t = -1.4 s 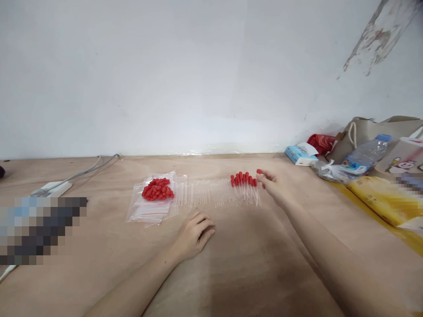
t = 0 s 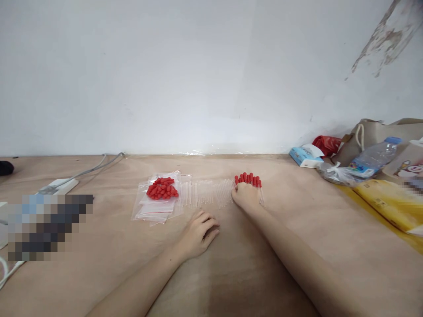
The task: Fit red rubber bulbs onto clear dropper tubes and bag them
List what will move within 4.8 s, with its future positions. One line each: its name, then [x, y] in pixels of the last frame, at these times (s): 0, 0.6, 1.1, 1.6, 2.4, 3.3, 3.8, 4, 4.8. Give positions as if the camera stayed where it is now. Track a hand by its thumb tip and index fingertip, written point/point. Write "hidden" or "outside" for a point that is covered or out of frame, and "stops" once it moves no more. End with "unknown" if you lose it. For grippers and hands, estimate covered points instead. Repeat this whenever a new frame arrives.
red rubber bulb: hidden hidden [173, 189] [195, 195] [209, 212] [210, 225] [212, 230] [216, 225] [259, 182]
clear dropper tube: hidden [232, 186] [238, 198] [235, 204] [222, 213] [222, 223] [223, 229] [227, 225] [260, 193]
left hand: [217, 230]/[221, 228] [182, 194]/[183, 188] [172, 192]/[177, 196] [190, 199]/[191, 196] [211, 216]/[214, 210] [214, 226]/[216, 225] [219, 234]/[219, 232] [218, 232]/[218, 217] [217, 230]/[221, 223]
right hand: [236, 189]/[236, 193] [235, 188]/[235, 191] [242, 205]/[243, 208] [239, 211]/[232, 205] [231, 220]/[227, 221] [230, 223]/[228, 226] [230, 225]/[227, 230] [233, 223]/[232, 224] [261, 189]/[260, 187]

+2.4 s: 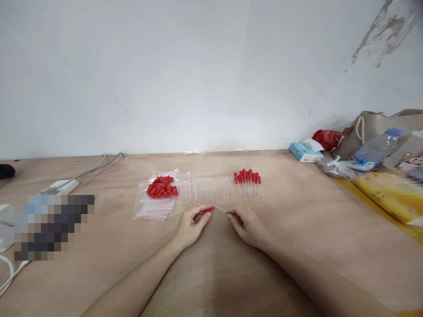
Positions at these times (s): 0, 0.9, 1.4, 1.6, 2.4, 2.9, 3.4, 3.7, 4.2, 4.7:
red rubber bulb: [208, 210] [209, 222] [211, 227] [215, 222] [258, 178] stops
clear dropper tube: [221, 210] [222, 220] [223, 225] [226, 221] [260, 189] hidden hidden hidden hidden hidden
clear dropper tube: hidden hidden hidden hidden hidden hidden hidden [232, 183] [226, 211] [229, 203]
left hand: [211, 213]/[213, 207] [214, 223]/[215, 222] [219, 230]/[219, 228] [218, 229]/[217, 214] [217, 226]/[220, 219] [217, 228]/[221, 220] [217, 226]/[220, 220] [176, 181]/[174, 182] [167, 178]/[164, 178] [172, 173]/[171, 170]
right hand: [230, 216]/[226, 217] [230, 220]/[227, 223] [229, 221]/[227, 226] [232, 219]/[232, 221] [260, 185]/[259, 184] [238, 191]/[239, 194] unknown

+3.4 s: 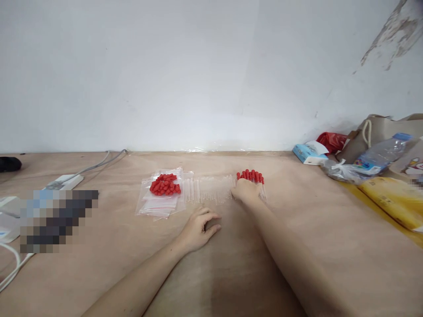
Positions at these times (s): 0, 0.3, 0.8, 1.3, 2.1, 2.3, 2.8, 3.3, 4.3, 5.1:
red rubber bulb: hidden hidden hidden [173, 166] [209, 214] [211, 218] [212, 224] [212, 226] [257, 175] hidden
clear dropper tube: hidden [235, 183] [229, 211] [232, 202] [223, 214] [223, 218] [224, 223] [224, 226] [250, 180] hidden
left hand: [220, 225]/[223, 219] [180, 179]/[177, 180] [170, 176]/[167, 175] [176, 170]/[175, 167] [213, 217]/[216, 216] [213, 220]/[217, 221] [217, 225]/[219, 227] [218, 227]/[220, 226] [215, 226]/[218, 222] [216, 227]/[219, 222]

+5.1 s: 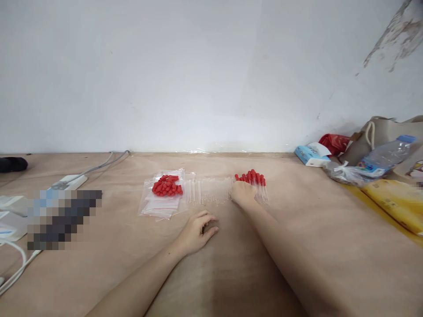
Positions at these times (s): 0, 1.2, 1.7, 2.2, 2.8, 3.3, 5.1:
red rubber bulb: hidden [174, 170] [212, 211] [211, 214] [215, 224] [213, 226] hidden
clear dropper tube: hidden [234, 204] [227, 209] [225, 213] [225, 221] [224, 224] hidden
left hand: [217, 228]/[221, 223] [182, 167]/[181, 161] [215, 215]/[218, 213] [215, 214]/[216, 217] [218, 223]/[221, 226] [218, 227]/[220, 230] [214, 218]/[217, 216]
right hand: [234, 186]/[234, 189] [243, 210]/[240, 210] [240, 214]/[231, 209] [236, 219]/[228, 216] [237, 221]/[228, 221] [232, 224]/[229, 227] unknown

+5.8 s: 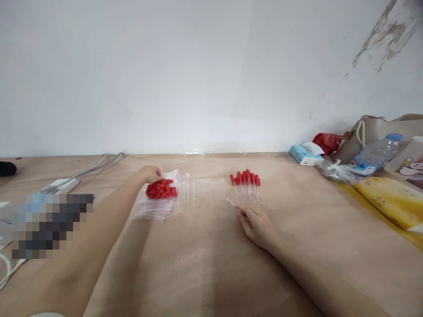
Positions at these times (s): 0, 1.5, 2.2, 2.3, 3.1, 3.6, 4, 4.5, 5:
red rubber bulb: [159, 179] [205, 214] [204, 222] [205, 223] [222, 190] [238, 177] hidden hidden hidden
clear dropper tube: [233, 204] [217, 211] [217, 220] [218, 222] [231, 199] [240, 187] hidden hidden hidden
clear dropper tube: hidden hidden hidden hidden hidden hidden hidden [225, 182] [230, 208]
left hand: [162, 179]/[161, 180] [208, 218]/[206, 209] [210, 223]/[213, 224] [211, 224]/[213, 224] [206, 220]/[208, 211] [209, 226]/[214, 222] [210, 226]/[215, 222] [209, 227]/[214, 223] [168, 174]/[171, 174]
right hand: [241, 215]/[234, 208] [225, 216]/[221, 214] [225, 219]/[222, 221] [224, 220]/[222, 223] [235, 202]/[234, 207] [237, 186]/[243, 195] [227, 188]/[231, 192] [225, 186]/[227, 187] [238, 217]/[231, 211]

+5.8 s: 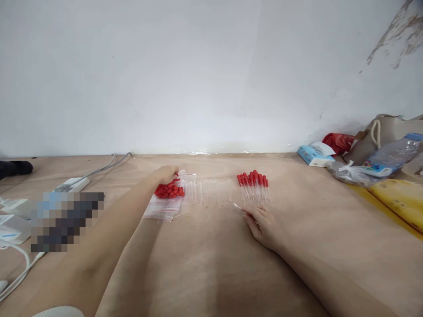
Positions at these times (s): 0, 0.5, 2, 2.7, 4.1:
red rubber bulb: [176, 173] [187, 179] [217, 230] [217, 221] hidden
clear dropper tube: [239, 207] [240, 208] [228, 228] [229, 225] hidden
left hand: [176, 177]/[177, 177] [188, 181]/[190, 179] [222, 231]/[225, 233] [216, 222]/[216, 208] [218, 230]/[223, 227]
right hand: [247, 216]/[241, 211] [247, 216]/[244, 213] [238, 226]/[234, 229] [235, 222]/[235, 227] [233, 189]/[234, 190]

